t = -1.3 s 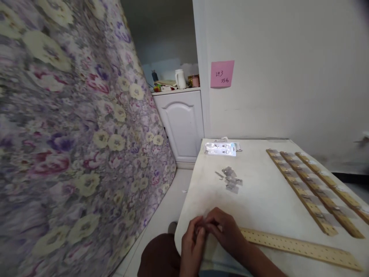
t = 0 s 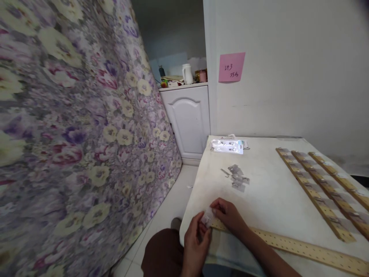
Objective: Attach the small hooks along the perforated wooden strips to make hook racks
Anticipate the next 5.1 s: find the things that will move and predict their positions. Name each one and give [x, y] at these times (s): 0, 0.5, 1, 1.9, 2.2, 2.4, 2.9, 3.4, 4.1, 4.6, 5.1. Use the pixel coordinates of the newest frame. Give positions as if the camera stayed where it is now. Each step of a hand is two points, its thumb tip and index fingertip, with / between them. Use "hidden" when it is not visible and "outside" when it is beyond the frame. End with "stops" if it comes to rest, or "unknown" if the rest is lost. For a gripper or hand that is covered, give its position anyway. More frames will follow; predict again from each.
perforated wooden strip: [283, 243] [283, 243] [283, 243] [283, 243] [283, 243] [283, 243] [283, 243] [276, 241] [255, 220] [252, 222] [252, 222]
small clear adhesive hook: [208, 217] [206, 217] [205, 217] [204, 215] [204, 216] [204, 216] [205, 216] [202, 191] stops
left hand: [210, 227]/[204, 214] [205, 228]/[203, 218] [203, 227]/[203, 220] [203, 226]/[205, 223] [204, 225]/[205, 224] [204, 225]/[205, 224] [203, 225]/[203, 222] [198, 225]/[197, 218] [209, 217]/[210, 212] [216, 209]/[218, 211] [216, 209]/[218, 212]
right hand: [214, 211]/[212, 210] [211, 208]/[208, 210] [210, 210]/[207, 208] [206, 216]/[207, 210] [206, 217]/[207, 209] [206, 217]/[207, 208] [213, 209]/[213, 205] [260, 244]/[254, 235] [244, 220]/[241, 212] [243, 186]/[242, 183] [243, 189]/[242, 185]

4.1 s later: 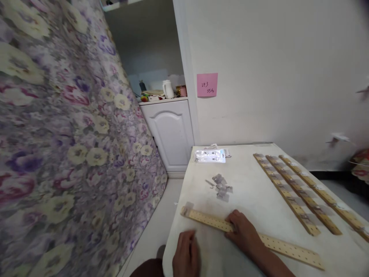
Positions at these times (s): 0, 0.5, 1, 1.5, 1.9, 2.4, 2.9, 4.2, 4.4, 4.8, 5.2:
small clear adhesive hook: [223, 196] [222, 193] [222, 195] [210, 207] [197, 215] [197, 216] [197, 216] [198, 217] [199, 216] stops
left hand: [195, 239]/[197, 233] [202, 228]/[204, 230] [202, 229]/[205, 231] [196, 229]/[200, 229] [194, 232]/[196, 220] [195, 233]/[198, 220] [196, 233]/[199, 221] [196, 232]/[199, 221] [196, 231]/[199, 221] [195, 231]/[196, 222] [194, 231]/[199, 230]
right hand: [231, 235]/[228, 227] [228, 197]/[227, 195] [229, 200]/[227, 196] [211, 200]/[214, 205] [198, 207]/[197, 212] [198, 209]/[197, 211] [199, 210]/[196, 212] [199, 215]/[196, 207] [198, 215]/[196, 208] [206, 199]/[205, 199] [219, 187]/[217, 185]

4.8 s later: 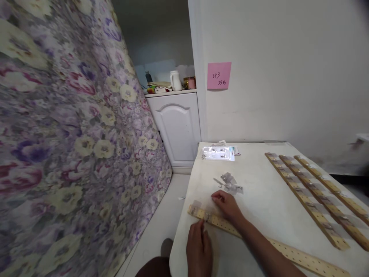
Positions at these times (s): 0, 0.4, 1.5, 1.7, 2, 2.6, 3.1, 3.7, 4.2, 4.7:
small clear adhesive hook: [231, 189] [229, 187] [221, 216] [224, 214] [224, 218] stops
left hand: [205, 231]/[205, 221] [204, 232]/[208, 231] [222, 236]/[222, 227] [222, 234]/[223, 227] [220, 232]/[221, 226] [222, 229]/[223, 228] stops
right hand: [215, 198]/[214, 198] [229, 186]/[227, 184] [222, 213]/[222, 212] [223, 208]/[223, 211] [227, 213]/[223, 213] [230, 212]/[223, 211] [229, 214]/[224, 212] stops

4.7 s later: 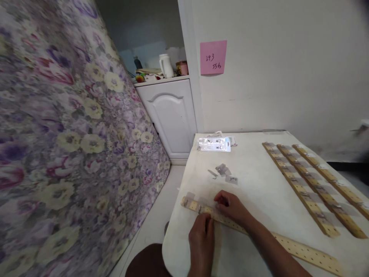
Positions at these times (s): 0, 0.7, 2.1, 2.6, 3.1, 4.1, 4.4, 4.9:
small clear adhesive hook: [214, 212] [216, 222] [214, 213] stops
left hand: [211, 219]/[213, 218] [214, 225]/[214, 230] [210, 233]/[214, 218] [210, 233]/[214, 219] stops
right hand: [219, 207]/[216, 202] [218, 220]/[217, 218] [215, 204]/[213, 206] [215, 204]/[213, 207] [215, 211]/[213, 205] stops

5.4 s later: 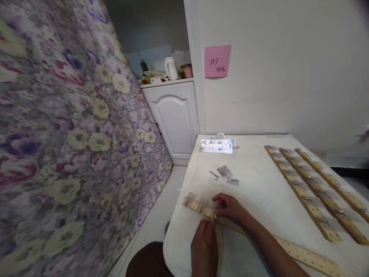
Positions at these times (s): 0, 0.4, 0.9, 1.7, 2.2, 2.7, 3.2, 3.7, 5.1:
perforated wooden strip: [246, 232] [246, 232] [246, 232] [246, 232] [246, 232] [246, 232] [246, 232] [246, 232] [236, 216]
small clear adhesive hook: [216, 213] [216, 213] [215, 213] [216, 212] [215, 212] [215, 211] [215, 211] [210, 195] [210, 195]
left hand: [212, 232]/[217, 222] [209, 230]/[215, 220] [210, 231]/[215, 221] [210, 232]/[215, 218] [211, 232]/[215, 217] [212, 232]/[216, 219] [212, 232]/[216, 220] [210, 232]/[214, 217] [216, 213]/[222, 217]
right hand: [217, 213]/[213, 203] [217, 214]/[215, 203] [218, 211]/[217, 203] [219, 211]/[218, 203] [219, 212]/[218, 204] [218, 212]/[218, 203] [219, 212]/[218, 202] [228, 214]/[228, 208] [239, 195]/[237, 194]

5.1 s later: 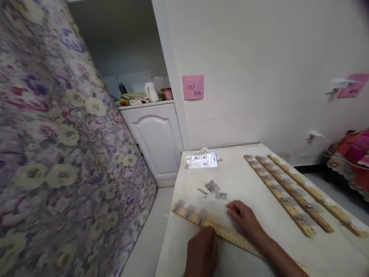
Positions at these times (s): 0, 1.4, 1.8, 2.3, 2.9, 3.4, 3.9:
small clear adhesive hook: [221, 195] [224, 234] [222, 240] [224, 241] [220, 226] [217, 225] [217, 226]
left hand: [211, 237]/[217, 241] [227, 242]/[229, 245] [225, 242]/[224, 246] [221, 242]/[221, 248] [220, 250]/[221, 254] [212, 245]/[215, 234] [212, 254]/[214, 231]
right hand: [231, 211]/[229, 210] [226, 234]/[220, 238] [232, 241]/[222, 231] [227, 239]/[229, 240] [220, 220]/[218, 223] [218, 218]/[215, 219] [218, 217]/[214, 217]

